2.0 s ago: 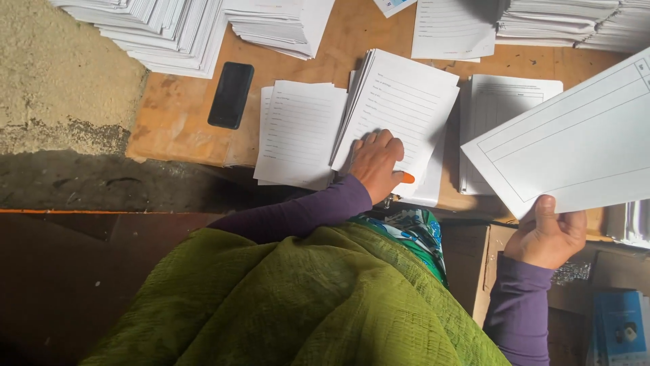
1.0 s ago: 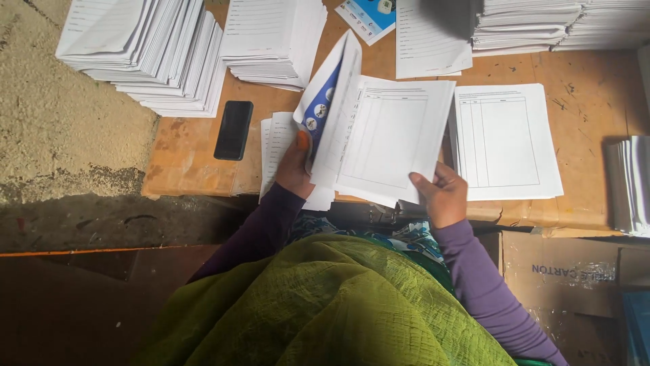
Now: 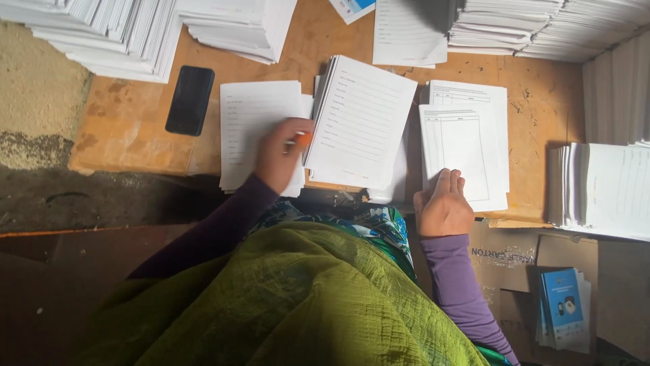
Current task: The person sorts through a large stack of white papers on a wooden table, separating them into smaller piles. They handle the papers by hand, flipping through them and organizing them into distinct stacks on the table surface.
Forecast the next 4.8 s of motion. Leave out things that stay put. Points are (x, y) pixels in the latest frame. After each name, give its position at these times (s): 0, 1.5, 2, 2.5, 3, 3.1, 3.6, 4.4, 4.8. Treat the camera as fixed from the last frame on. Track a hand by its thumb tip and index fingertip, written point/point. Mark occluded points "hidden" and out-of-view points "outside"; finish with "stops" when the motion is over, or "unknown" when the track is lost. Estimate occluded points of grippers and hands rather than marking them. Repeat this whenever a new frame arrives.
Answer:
folded table-printed sheets: (459, 155) (503, 132) (512, 135) (371, 128) hidden hidden hidden hidden hidden
lined form booklet: (362, 122) (362, 122) (369, 121) (325, 101) (287, 127) (263, 133) stops
folded table-printed sheets: (477, 100) (477, 100) (477, 100) (477, 100) (477, 100) (477, 100) (435, 148) (455, 232) (467, 227)
left hand: (307, 141)/(309, 127) (378, 184)/(353, 153) (361, 155)/(358, 153) (288, 112)/(307, 111) (260, 136)/(256, 114) (241, 138)/(235, 118) (355, 154)/(364, 143) (344, 175)/(371, 183) (351, 178)/(380, 185)
right hand: (426, 196)/(445, 173) (481, 186)/(495, 175) (487, 190)/(507, 179) (388, 160)/(398, 149) (400, 155)/(410, 144) (422, 165)/(452, 144) (437, 188)/(439, 191) (441, 210)/(408, 179) (444, 208)/(416, 179)

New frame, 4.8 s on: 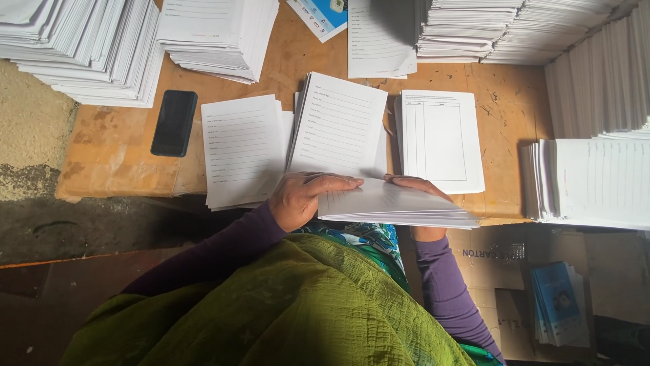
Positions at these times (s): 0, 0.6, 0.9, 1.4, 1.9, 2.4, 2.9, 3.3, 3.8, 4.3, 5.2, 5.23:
folded table-printed sheets: (396, 203) (501, 137) (491, 135) (353, 135) hidden hidden hidden hidden hidden hidden hidden hidden
lined form booklet: (338, 127) (338, 127) (353, 126) (300, 110) (271, 140) (241, 147) (241, 147) (241, 147) (241, 147) (241, 147) hidden hidden
folded table-printed sheets: (441, 140) (441, 140) (441, 140) (441, 140) (441, 140) (424, 132) (406, 162) (395, 210) (481, 142) (464, 132) hidden hidden
lined form booklet: hidden hidden hidden hidden (336, 124) (336, 124) (336, 124) (336, 124) (336, 124) (326, 118) (263, 132) (254, 137)
left hand: (329, 181)/(356, 186) (364, 186)/(343, 166) (335, 146)/(327, 143) (261, 124)/(279, 113) (242, 147)/(236, 126) (294, 150)/(292, 137) (341, 172)/(353, 155) (339, 179)/(354, 174) (369, 186)/(341, 160) (298, 131)/(304, 125) (239, 149)/(233, 122) (232, 149)/(225, 123)
right hand: (421, 204)/(394, 179) (472, 186)/(489, 175) (464, 187)/(479, 174) (362, 163)/(370, 151) (380, 165)/(388, 150) (431, 185)/(436, 177) (419, 193)/(452, 166) (406, 186)/(397, 178) (471, 185)/(492, 173) (444, 179)/(456, 161) (387, 157)/(403, 142) (395, 161)/(417, 142)

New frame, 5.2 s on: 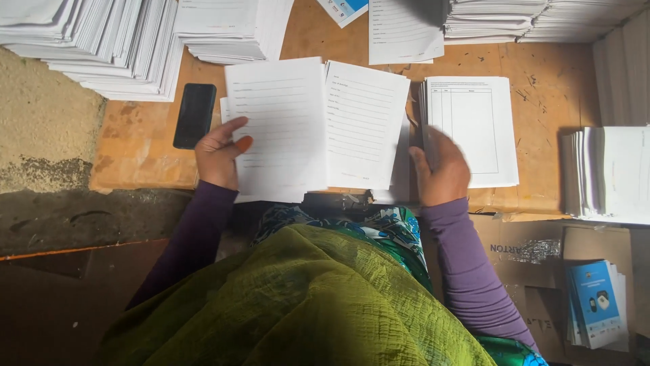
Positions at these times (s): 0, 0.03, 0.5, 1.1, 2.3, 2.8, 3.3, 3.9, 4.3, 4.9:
lined form booklet: (277, 127) (268, 133) (256, 136) stops
folded table-printed sheets: (470, 130) (470, 130) (458, 146) (435, 176) (472, 127) (466, 127) (508, 132) (501, 126) (373, 121) hidden
lined form booklet: (364, 126) (364, 126) (364, 126) (364, 126) (364, 126) (364, 126) (364, 126) (361, 120) (294, 97) (311, 133)
left hand: (253, 145)/(248, 118) (247, 145)/(240, 118) (316, 143)/(316, 129) (345, 170)/(363, 171) (345, 183)/(353, 165) (348, 181)/(353, 166) (363, 173)/(349, 153) (342, 141)/(338, 137) (263, 118)/(278, 107) (282, 136)/(281, 115)
right hand: (406, 152)/(423, 135) (415, 155)/(439, 135) (443, 188)/(450, 170) (429, 195)/(440, 174) (453, 174)/(467, 163) (451, 175)/(463, 162) (474, 181)/(485, 176) (470, 178)/(482, 178) (383, 154)/(395, 135) (352, 163)/(354, 146)

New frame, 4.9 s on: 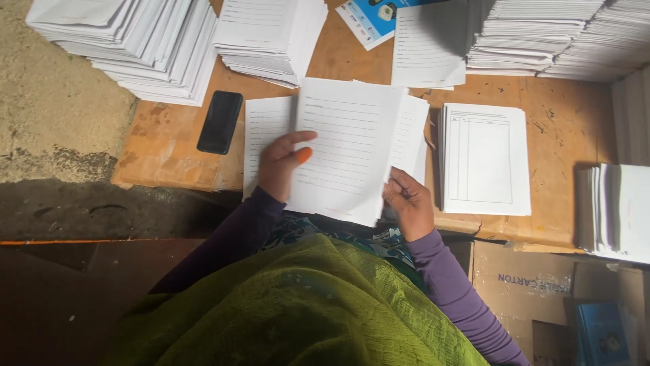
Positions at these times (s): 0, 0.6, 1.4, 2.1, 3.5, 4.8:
lined form booklet: (345, 150) (282, 154) (283, 153) (283, 153) (283, 153) hidden
folded table-printed sheets: (485, 159) (478, 167) (434, 193) (443, 188) (415, 142) hidden
lined form booklet: (409, 132) (409, 132) (409, 132) (409, 132) (369, 142) (278, 155)
folded table-printed sheets: hidden (496, 143) (496, 143) (496, 143) (496, 143) (425, 171)
left hand: (309, 150)/(310, 130) (286, 148)/(282, 134) (351, 188)/(361, 190) (363, 192)/(368, 181) (289, 131)/(321, 124) (372, 180)/(382, 154)
right hand: (377, 182)/(380, 164) (452, 205)/(465, 186) (429, 215)/(434, 206) (437, 212)/(445, 202) (393, 184)/(396, 172) (440, 207)/(488, 180)

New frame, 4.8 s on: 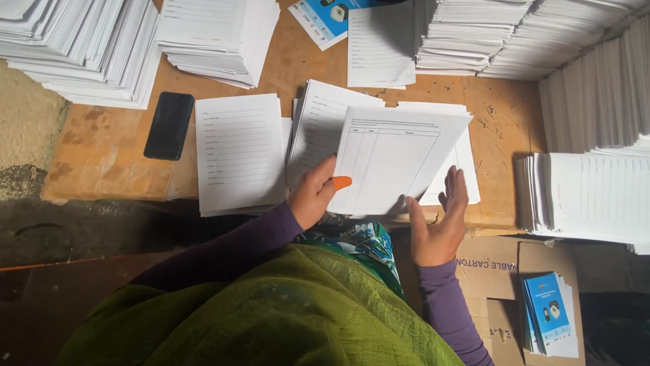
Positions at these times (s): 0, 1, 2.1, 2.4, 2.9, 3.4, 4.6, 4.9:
folded table-printed sheets: (394, 161) (385, 212) outside outside (563, 182) (524, 162) hidden hidden
lined form booklet: (323, 122) (323, 122) (323, 122) (323, 122) (323, 122) (339, 136) (315, 142) (237, 115)
left hand: (340, 176)/(350, 149) (313, 191)/(339, 188) (306, 182)/(312, 176) (310, 183)/(313, 166) (341, 193)/(335, 174) (355, 180)/(346, 170) (279, 146)/(281, 130) (214, 154)/(215, 128)
right hand: (406, 200)/(449, 172) (384, 199)/(380, 171) (590, 215)/(590, 218) (582, 214)/(579, 219) (534, 200)/(543, 202) (495, 196)/(514, 187) (359, 184)/(356, 176) (401, 189)/(431, 168)

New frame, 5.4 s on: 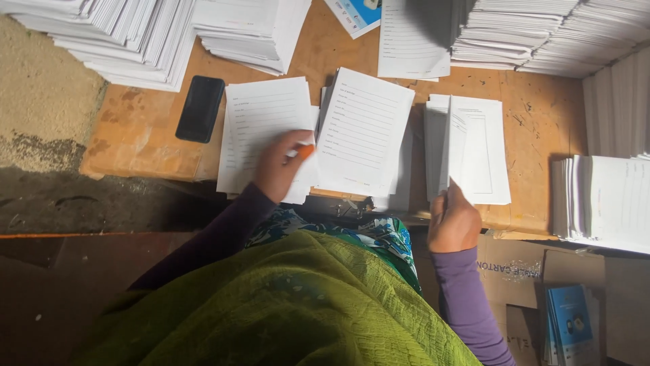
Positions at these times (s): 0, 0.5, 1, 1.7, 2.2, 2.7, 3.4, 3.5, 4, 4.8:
folded table-printed sheets: (452, 150) (422, 159) (396, 191) (516, 120) (519, 126) (382, 131) hidden hidden hidden hidden
lined form booklet: (364, 132) (364, 132) (364, 132) (364, 132) (382, 126) (341, 106) (277, 128) stops
folded table-printed sheets: (482, 150) (482, 150) (482, 150) (482, 150) (482, 150) (482, 150) (469, 156) (465, 166) (412, 162) (406, 191)
left hand: (310, 149)/(311, 134) (341, 166)/(350, 157) (337, 166)/(354, 163) (376, 180)/(364, 156) (359, 143)/(354, 142) (296, 107)/(315, 97) (252, 128)/(253, 106) (255, 131)/(255, 113) (377, 171)/(380, 149) (343, 173)/(364, 171)
right hand: (445, 198)/(443, 188) (427, 195)/(469, 170) (431, 192)/(411, 166) (473, 179)/(488, 174) (485, 181)/(491, 179) (386, 162)/(395, 146) (427, 194)/(455, 172) (437, 200)/(453, 180) (400, 199)/(421, 178) (429, 199)/(406, 176)

